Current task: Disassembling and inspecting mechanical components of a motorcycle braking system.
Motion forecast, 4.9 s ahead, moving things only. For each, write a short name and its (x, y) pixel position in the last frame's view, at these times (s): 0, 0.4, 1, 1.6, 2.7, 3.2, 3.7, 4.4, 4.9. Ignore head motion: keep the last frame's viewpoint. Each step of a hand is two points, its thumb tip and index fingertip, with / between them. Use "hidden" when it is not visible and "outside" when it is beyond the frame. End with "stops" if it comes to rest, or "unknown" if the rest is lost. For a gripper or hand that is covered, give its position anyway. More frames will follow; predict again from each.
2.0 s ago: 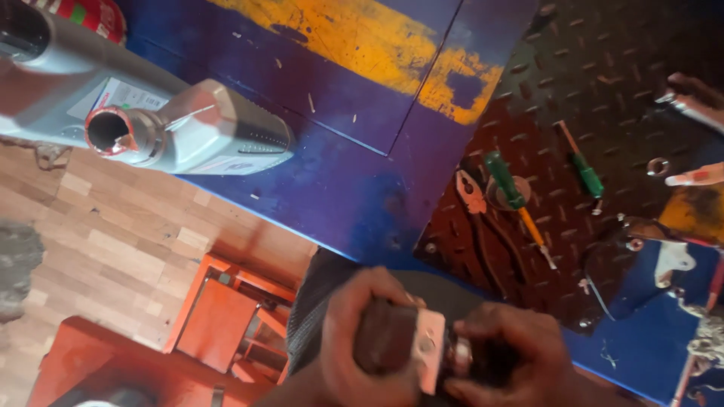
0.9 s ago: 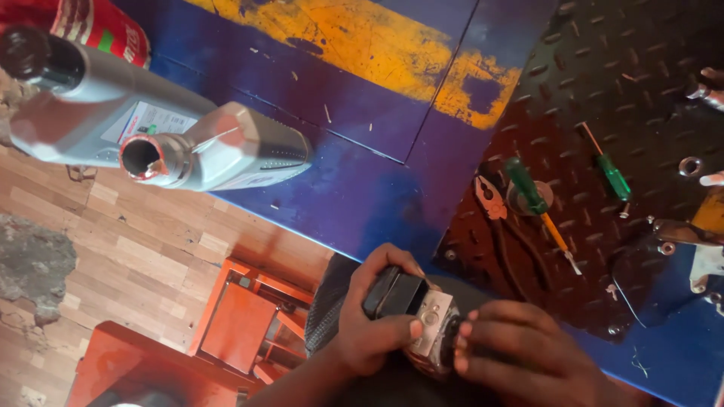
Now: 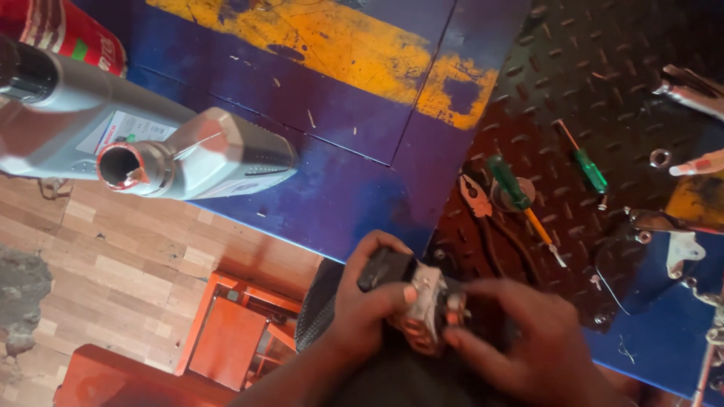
silver and black ABS modulator: (415, 297) (426, 247) (413, 236) (416, 227) (421, 247) (417, 251) (419, 240) (415, 237) (412, 235)
long screwdriver with yellow shaft and green handle: (528, 211) (528, 211) (529, 209) (585, 279) (546, 287) (529, 301) (519, 293) (505, 284) (499, 278)
left hand: (407, 295)/(403, 256) (414, 272)/(402, 216) (425, 263)/(418, 206) (443, 252)/(418, 203) (435, 275)/(435, 226) (428, 275)/(431, 230) (430, 268)/(431, 225) (426, 266)/(431, 219) (426, 263)/(427, 213)
right hand: (455, 336)/(466, 287) (430, 257)/(432, 225) (506, 196)/(521, 178) (634, 274)/(641, 260) (585, 308)/(589, 288) (546, 319)/(550, 302) (532, 319)/(522, 302) (510, 313)/(506, 293) (503, 301)/(499, 284)

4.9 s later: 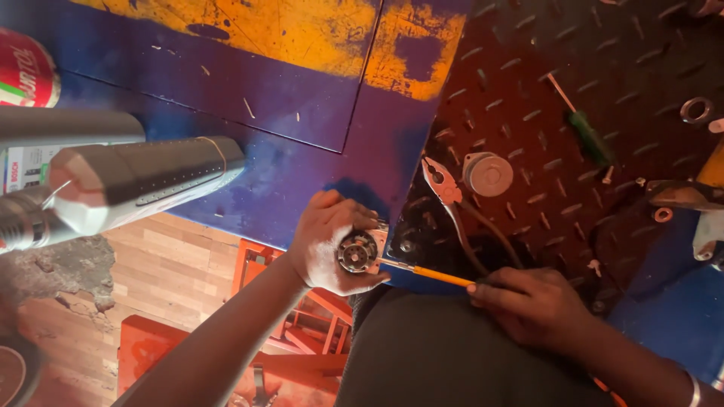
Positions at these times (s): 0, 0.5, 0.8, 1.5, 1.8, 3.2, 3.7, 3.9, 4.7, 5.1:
long screwdriver with yellow shaft and green handle: (471, 284) (469, 282) (468, 282) (498, 300) (494, 290) (480, 260) (515, 253) (499, 284) (489, 303) (470, 307)
left hand: (383, 275)/(374, 224) (382, 272)/(372, 222) (383, 274)/(371, 224) (382, 273)/(370, 229) (378, 279)/(380, 237) (373, 276)/(376, 229) (372, 272)/(378, 230) (375, 279)/(380, 235) (380, 281)/(371, 237) (384, 284)/(375, 242)
right hand: (481, 303)/(473, 288) (478, 301)/(470, 288) (475, 300)/(470, 288) (509, 332)/(505, 308) (508, 322)/(497, 296) (497, 277)/(489, 265) (541, 286)/(526, 267) (527, 317)/(511, 295) (517, 347)/(501, 316) (515, 383)/(514, 343)

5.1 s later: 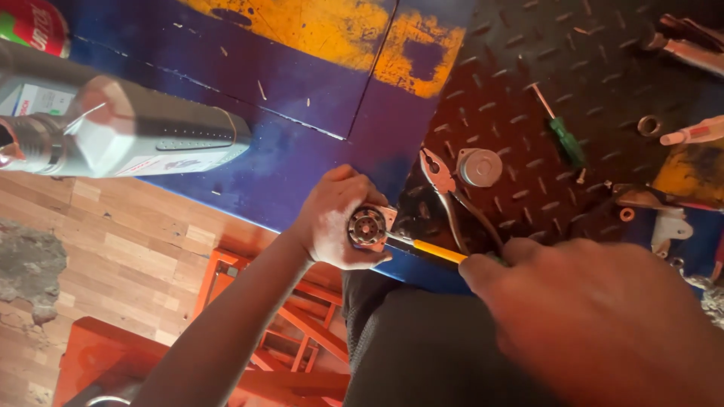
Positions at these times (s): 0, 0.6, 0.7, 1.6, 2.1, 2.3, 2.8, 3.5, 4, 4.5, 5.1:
silver and black ABS modulator: (371, 227) (357, 222) (358, 230) (432, 321) (456, 347) (460, 351) (445, 343) (429, 334) (436, 339) (395, 355) (463, 375)
long screwdriver with yellow shaft and green handle: (466, 260) (518, 271) (521, 282) (564, 294) (576, 298) (585, 301) (609, 297) (624, 306) (645, 305) (645, 316) (644, 353)
left hand: (383, 253)/(381, 207) (396, 243)/(357, 197) (388, 249)/(340, 200) (467, 361)/(418, 293) (490, 406)/(445, 320) outside/(448, 319) (482, 386)/(432, 318) (445, 352)/(399, 309) (445, 357)/(397, 316) (408, 370)/(353, 338) outside
right hand: (506, 323)/(504, 294) (536, 314)/(531, 279) (534, 320)/(534, 285) (580, 332)/(594, 293) (596, 336)/(610, 300) (603, 333)/(618, 300) (634, 326)/(647, 291) (677, 332)/(651, 310) (667, 292)/(660, 310) unknown

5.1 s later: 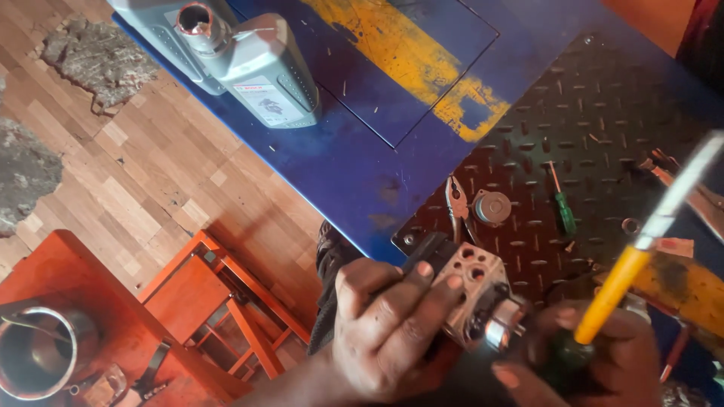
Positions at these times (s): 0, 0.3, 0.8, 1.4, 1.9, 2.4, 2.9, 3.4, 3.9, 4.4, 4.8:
silver and black ABS modulator: (466, 291) (477, 304) (483, 301) (443, 262) (421, 238) (412, 195) (409, 184) (409, 201) (400, 216) stops
long screwdriver with yellow shaft and green handle: (597, 314) (582, 319) (564, 347) (507, 285) (499, 231) (529, 242) hidden hidden hidden hidden hidden
left hand: (455, 329)/(450, 278) (447, 331)/(463, 300) (454, 327)/(475, 298) (355, 200)/(429, 179) (390, 230)/(429, 186) (387, 177)/(416, 196) (375, 162)/(426, 171) (383, 262)/(372, 173) (376, 279)/(354, 183) (371, 276)/(361, 188) (373, 276)/(362, 187)
right hand: (511, 362)/(576, 317) (497, 367)/(543, 309) (497, 368)/(537, 323) (483, 297)/(509, 253) (477, 259)/(505, 224) (526, 260)/(546, 248) (508, 233)/(524, 204) (461, 200)/(484, 154) (464, 240)/(465, 176) (466, 236)/(452, 203) (462, 264)/(457, 231)

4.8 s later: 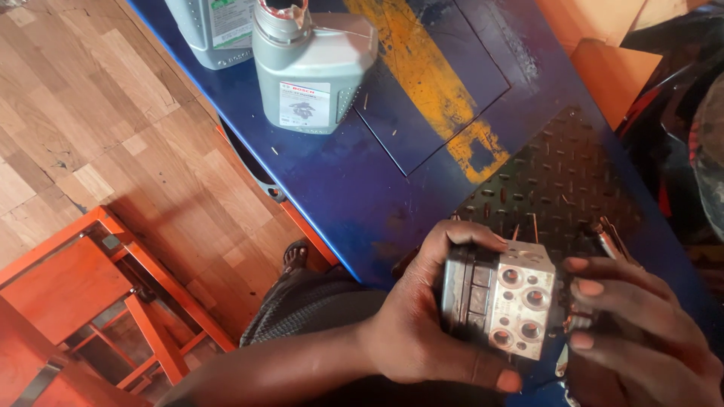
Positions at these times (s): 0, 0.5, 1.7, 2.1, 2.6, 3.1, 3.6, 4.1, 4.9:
silver and black ABS modulator: (514, 301) (507, 303) (503, 279) (485, 248) (487, 247) (481, 246) (484, 251) stops
left hand: (509, 385)/(490, 265) (495, 382)/(487, 264) (500, 351)/(494, 234) (475, 302)/(480, 208) (461, 295)/(489, 213) (450, 283)/(492, 219) (447, 273)/(501, 232) (423, 255)/(493, 266) (424, 254)/(494, 268)
right hand: (569, 363)/(575, 331) (555, 362)/(561, 329) (543, 310)/(573, 256) (538, 285)/(579, 230) (530, 279)/(552, 232) (532, 270)/(562, 237) (555, 265)/(573, 243) (550, 266)/(570, 234) (553, 264)/(571, 235)

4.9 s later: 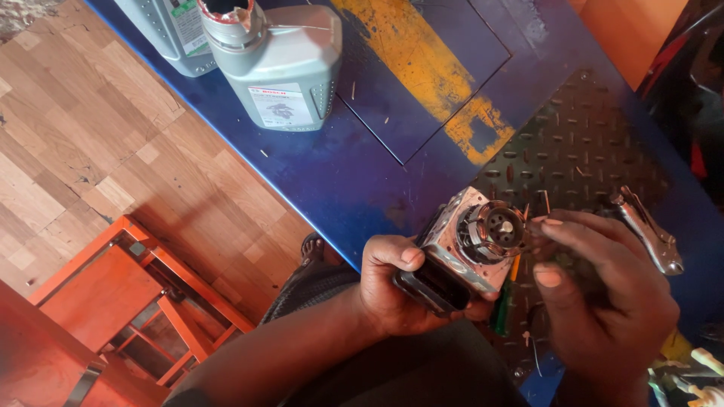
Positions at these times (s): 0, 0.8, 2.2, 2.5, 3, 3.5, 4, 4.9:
silver and black ABS modulator: (467, 248) (446, 239) (444, 239) (453, 237) (453, 239) (452, 238) (450, 241) (447, 242)
small green-handled screwdriver: (547, 206) (547, 206) (536, 237) (509, 249) (512, 244) stops
left hand: (407, 254)/(482, 262) (428, 236)/(453, 251) (443, 266)/(450, 214) (452, 269)/(462, 215) (452, 263)/(466, 221) stops
right hand: (535, 257)/(555, 223) (493, 273)/(518, 213) (544, 260)/(556, 251) (535, 264)/(541, 253) (514, 262)/(519, 246) (515, 259)/(519, 243) (517, 261)/(520, 245) (511, 257)/(515, 241)

